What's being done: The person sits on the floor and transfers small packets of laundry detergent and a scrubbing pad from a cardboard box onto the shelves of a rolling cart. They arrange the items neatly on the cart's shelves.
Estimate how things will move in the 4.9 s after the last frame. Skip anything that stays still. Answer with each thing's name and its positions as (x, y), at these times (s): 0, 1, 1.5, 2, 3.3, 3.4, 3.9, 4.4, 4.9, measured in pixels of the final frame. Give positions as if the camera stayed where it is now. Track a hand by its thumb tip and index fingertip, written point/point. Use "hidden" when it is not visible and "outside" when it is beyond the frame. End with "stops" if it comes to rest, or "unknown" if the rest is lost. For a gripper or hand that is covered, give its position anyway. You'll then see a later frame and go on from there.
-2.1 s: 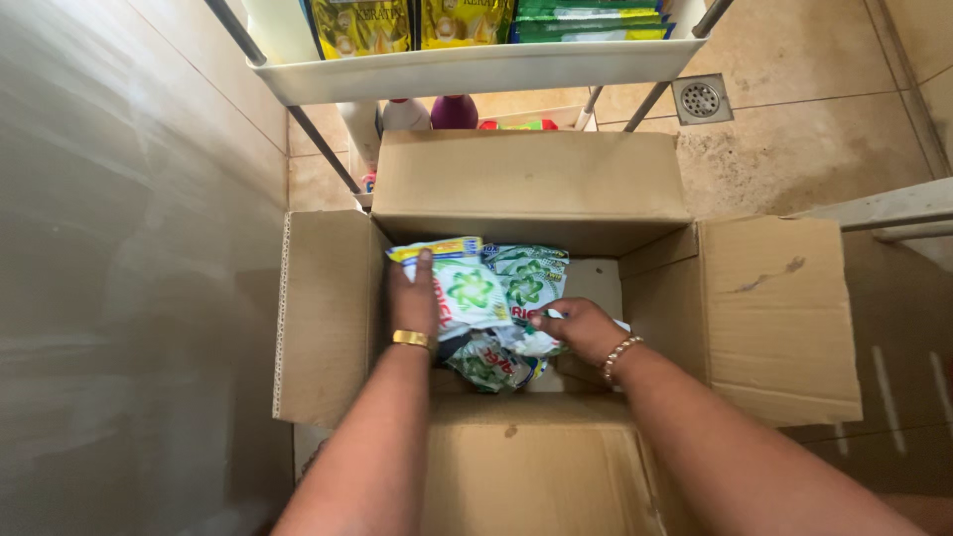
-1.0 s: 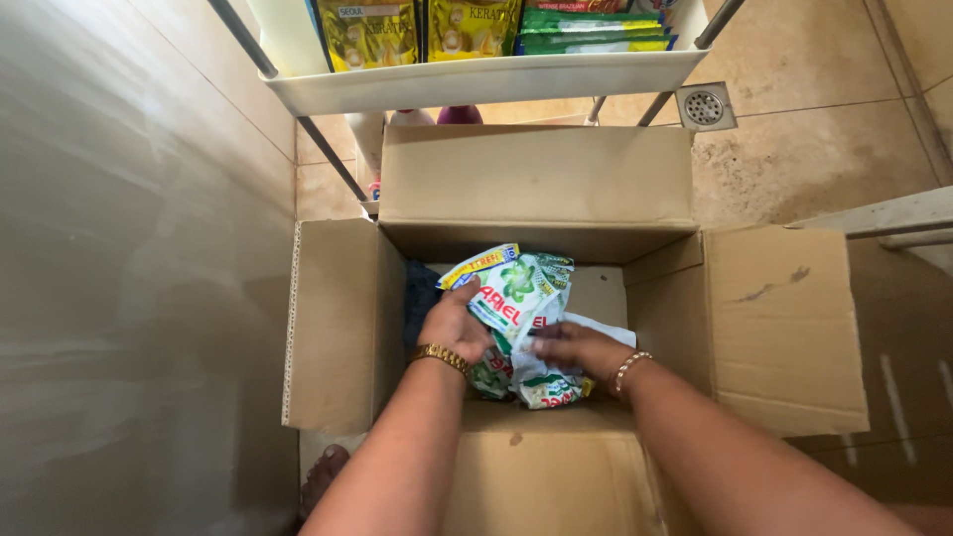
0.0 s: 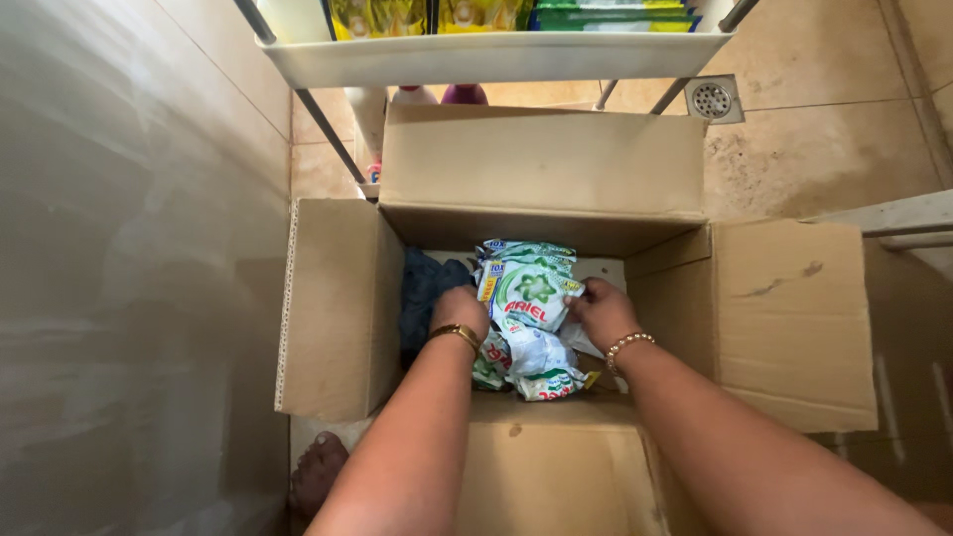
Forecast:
bunch of Ariel detergent packets: (527, 287) (528, 288) (526, 299) (527, 277) (862, 465) (851, 461) (838, 316) (871, 330) (859, 291)
left hand: (483, 303)/(479, 299) (488, 299)/(494, 259) (495, 294)/(503, 275) (491, 261)/(494, 245) unknown
right hand: (565, 301)/(572, 300) (545, 310)/(558, 270) (544, 305)/(547, 284) (546, 272)/(551, 257) outside/(923, 149) outside outside/(749, 240) outside/(794, 166) outside/(733, 158)

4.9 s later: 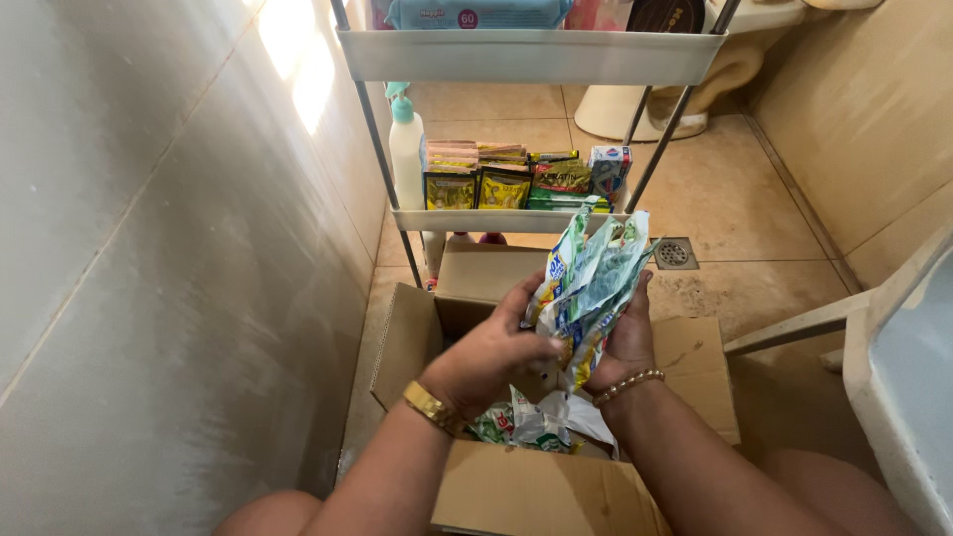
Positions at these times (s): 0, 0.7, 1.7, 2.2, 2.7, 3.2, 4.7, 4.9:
bunch of Ariel detergent packets: (591, 286) (597, 289) (559, 289) (535, 298) (537, 298) (535, 296) (562, 332) (569, 340)
left hand: (552, 344)/(551, 279) (535, 299)/(542, 288) (577, 340)/(546, 288) (544, 320)/(527, 273) (548, 321)/(535, 277) (537, 312)/(525, 274) (507, 294)/(532, 288) (519, 298)/(528, 298)
right hand: (654, 267)/(575, 255) (615, 260)/(571, 260) (625, 284)/(567, 272) (619, 287)/(555, 284) (618, 292)/(554, 282) (622, 286)/(556, 278) (609, 295)/(559, 297) (603, 296)/(556, 297)

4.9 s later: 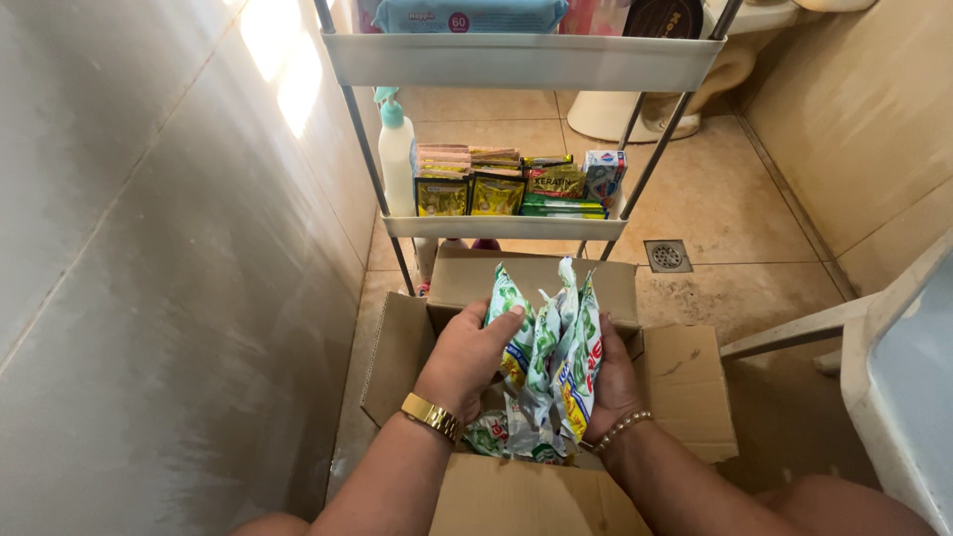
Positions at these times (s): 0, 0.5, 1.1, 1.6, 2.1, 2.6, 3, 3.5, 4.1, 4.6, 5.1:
bunch of Ariel detergent packets: (566, 354) (572, 361) (578, 363) (576, 359) (567, 355) (563, 359) (577, 350) (585, 357) (591, 355) (589, 355) (575, 382)
single Ariel detergent packet: (509, 325) (507, 322) (497, 320) (525, 318) (522, 321) (532, 332) (533, 301) (531, 296) (549, 294) (588, 332) (561, 317)
left hand: (514, 313)/(523, 311) (484, 300)/(507, 293) (476, 300)/(497, 297) (512, 306)/(540, 305) (511, 315)/(537, 315) (522, 309)/(495, 272) (590, 352)/(578, 309) (604, 335)/(589, 318) (606, 325)/(585, 322) (602, 320)/(581, 324) (532, 273)/(542, 281)
right hand: (601, 310)/(552, 310) (606, 314)/(557, 315) (614, 318)/(576, 320) (616, 321)/(570, 315) (610, 322)/(558, 321) (608, 316)/(556, 312) (615, 321)/(564, 319) (626, 318)/(562, 320) (634, 330)/(563, 319) (633, 327)/(565, 317) (619, 319)/(553, 315)

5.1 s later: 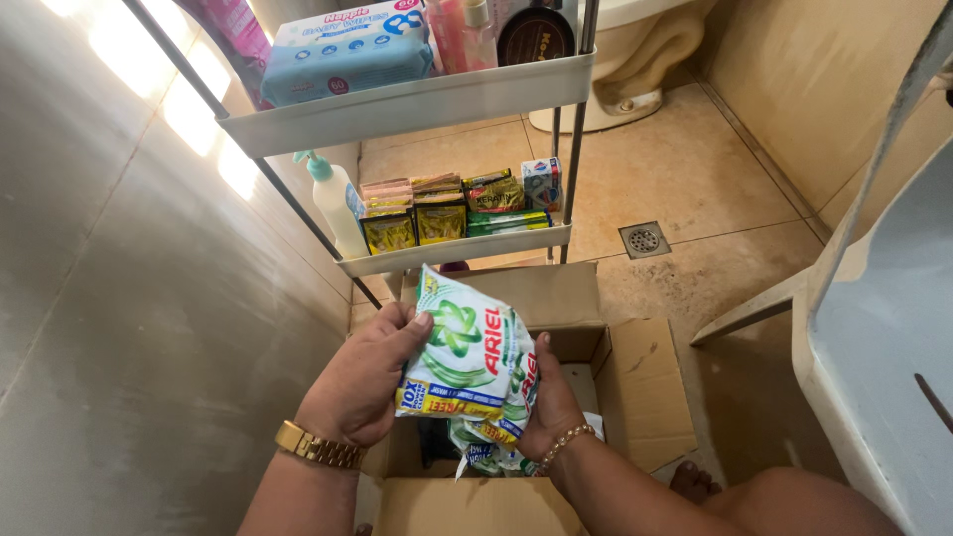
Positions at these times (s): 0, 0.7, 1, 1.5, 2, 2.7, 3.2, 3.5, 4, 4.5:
bunch of Ariel detergent packets: (509, 399) (504, 386) (503, 381) (535, 329) (524, 318) stops
single Ariel detergent packet: (462, 350) (427, 301) (471, 263) (486, 306) (469, 339) (470, 342) (466, 336) (459, 322) (470, 283) (504, 270)
open cardboard box: (506, 409) (506, 409) (506, 409) (501, 396) (517, 419) (518, 432) (533, 437) stops
left hand: (425, 315)/(443, 318) (411, 282)/(411, 262) (452, 272)/(463, 259) (466, 310)/(478, 298) (455, 345)/(462, 338) (452, 339)/(458, 335) (452, 332)/(456, 327) (446, 317)/(449, 311) (457, 278)/(461, 273) (490, 265)/(491, 258)
right hand: (542, 332)/(484, 338) (550, 342)/(500, 352) (546, 341)/(503, 353) (574, 295)/(535, 301) (561, 286)/(524, 294) (555, 292)/(520, 298) (553, 291)/(517, 294) (552, 288)/(519, 291) (559, 290)/(526, 295) (559, 290)/(528, 295)

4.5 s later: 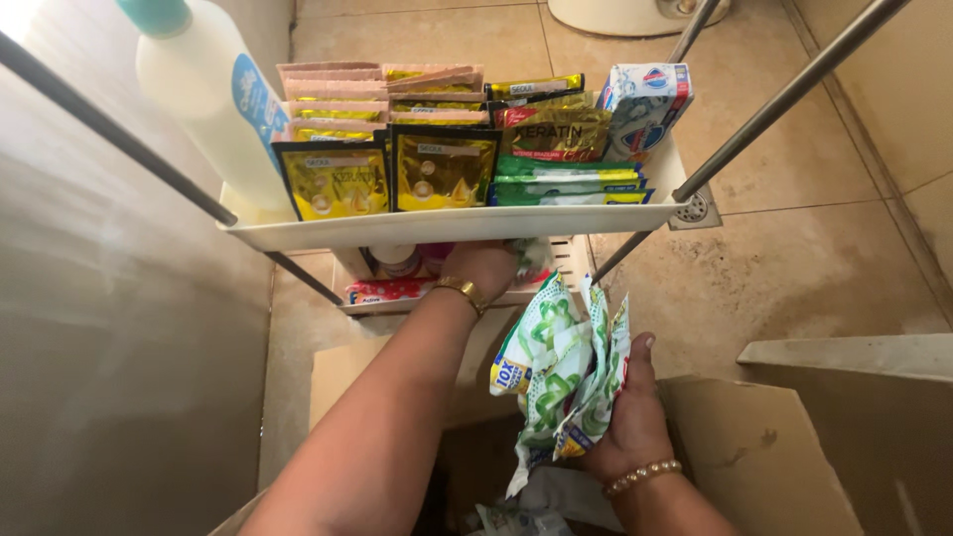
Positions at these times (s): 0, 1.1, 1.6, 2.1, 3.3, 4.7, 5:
bunch of Ariel detergent packets: (563, 372) (575, 364) (576, 365) (576, 365) (598, 381) stops
single Ariel detergent packet: (529, 258) hidden hidden hidden (521, 280) (475, 350) (483, 370)
red scrubbing pad pack: (536, 271) (541, 259) (539, 260) (541, 263) (522, 291) (504, 438) (504, 438)
left hand: (509, 248)/(508, 233) (516, 238)/(510, 227) (518, 237)/(518, 225) (521, 243)/(528, 226) (480, 325)/(513, 283) (469, 328)/(463, 292) (471, 369)/(453, 335)
right hand: (648, 335)/(582, 325) (652, 328)/(574, 326) (654, 327)/(578, 322) (654, 327)/(579, 323) (673, 344)/(615, 325) (657, 338)/(601, 331) (661, 339)/(605, 332)

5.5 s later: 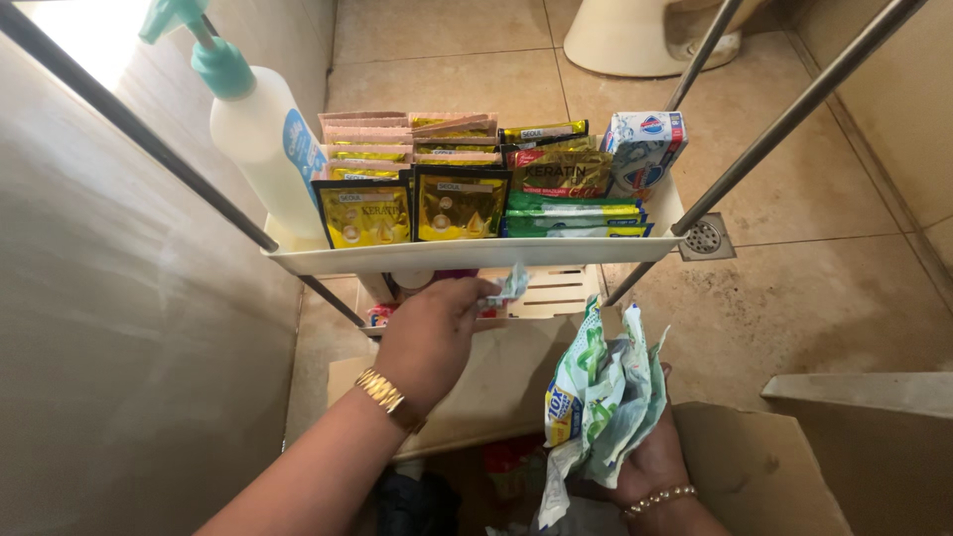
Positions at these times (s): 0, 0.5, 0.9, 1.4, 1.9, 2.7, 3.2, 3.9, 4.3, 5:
bunch of Ariel detergent packets: (603, 399) (605, 398) (610, 401) (608, 398) (613, 394) (611, 393) (608, 374) (607, 371) (600, 382) (601, 388)
single Ariel detergent packet: (506, 287) (553, 273) (533, 279) (534, 277) (541, 266) (521, 269) stops
open cardboard box: (524, 476) (524, 476) (524, 476) (524, 476) (524, 476) (561, 530) (550, 499) stops
left hand: (473, 305)/(487, 291) (541, 250)/(539, 248) (538, 218)/(531, 212) (537, 216)/(531, 207) (541, 281)/(538, 273) (568, 455)/(555, 481) (517, 376)/(516, 365) (478, 308)/(484, 308) (476, 294)/(487, 302) (471, 295)/(479, 300)
right hand: (660, 363)/(606, 353) (658, 365)/(613, 351) (659, 362)/(612, 350) (655, 361)/(611, 350) (648, 348)/(620, 341) (647, 355)/(610, 349) (660, 348)/(598, 336) (629, 335)/(601, 336) (628, 344)/(603, 346) (658, 354)/(598, 349)

